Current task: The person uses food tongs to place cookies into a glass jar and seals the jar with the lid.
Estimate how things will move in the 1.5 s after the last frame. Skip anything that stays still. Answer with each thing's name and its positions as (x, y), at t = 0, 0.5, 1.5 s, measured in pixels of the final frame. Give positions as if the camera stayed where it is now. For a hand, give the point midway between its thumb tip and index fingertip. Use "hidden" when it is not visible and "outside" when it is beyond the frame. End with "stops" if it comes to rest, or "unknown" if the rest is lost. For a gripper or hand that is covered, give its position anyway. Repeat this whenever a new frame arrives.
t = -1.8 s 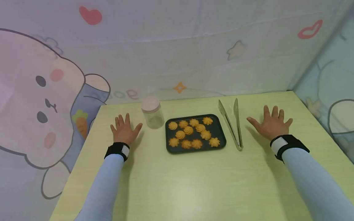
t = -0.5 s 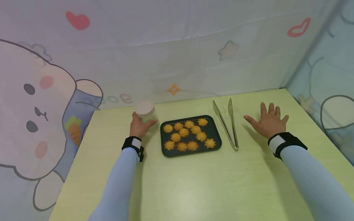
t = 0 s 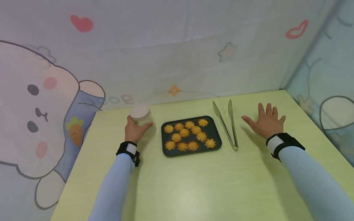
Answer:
clear glass jar: (142, 121) (143, 123) (172, 128)
white round jar lid: (140, 112) (141, 114) (176, 121)
left hand: (150, 117) (150, 120) (178, 125)
right hand: (250, 110) (241, 109) (197, 109)

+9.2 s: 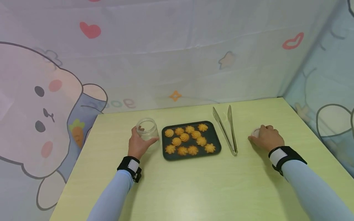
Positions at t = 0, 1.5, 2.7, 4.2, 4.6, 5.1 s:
metal food tongs: (228, 130) (227, 129) (228, 125) (218, 135) (217, 138) (215, 138)
left hand: (156, 129) (149, 127) (153, 130) (155, 131) unknown
right hand: (255, 132) (228, 134) (232, 131) (229, 141) (229, 143) (227, 143)

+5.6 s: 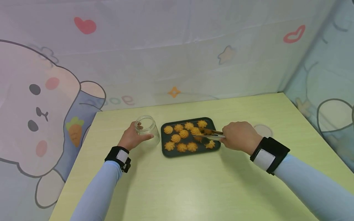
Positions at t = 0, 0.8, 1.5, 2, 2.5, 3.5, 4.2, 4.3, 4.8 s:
metal food tongs: (212, 134) (203, 123) (167, 112) (159, 117) (166, 112) (203, 117) (220, 133) (224, 135) (228, 141)
golden piped cookie: (199, 134) (186, 122) (150, 111) (145, 117) (152, 141) stops
right hand: (227, 139) (217, 130) (184, 119) (176, 121) (183, 119) (216, 124) (234, 139) (236, 141) (238, 146)

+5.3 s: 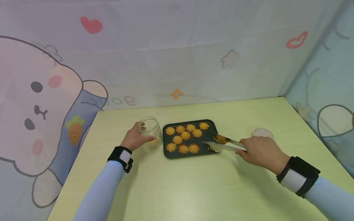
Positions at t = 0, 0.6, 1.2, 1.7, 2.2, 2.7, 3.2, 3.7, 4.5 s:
metal food tongs: (228, 143) (228, 143) (227, 143) (226, 142) (225, 143) (223, 141) (211, 131) (180, 117) (158, 118)
golden piped cookie: (212, 147) (212, 145) (211, 145) (209, 143) (213, 142) (210, 138) (197, 127) (165, 114) (144, 124)
right hand: (239, 148) (238, 149) (238, 148) (236, 146) (237, 148) (236, 147) (224, 137) (197, 126) (177, 124)

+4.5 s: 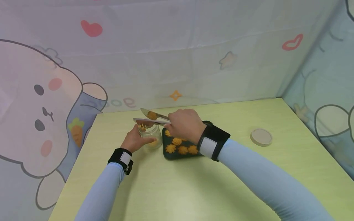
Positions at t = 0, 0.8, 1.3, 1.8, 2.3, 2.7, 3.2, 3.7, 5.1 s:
metal food tongs: (158, 119) (181, 111) (203, 118) (210, 127) (211, 132) stops
golden piped cookie: (144, 126) (149, 137) stops
right hand: (176, 125) (197, 121) (216, 126) (223, 134) (222, 138) stops

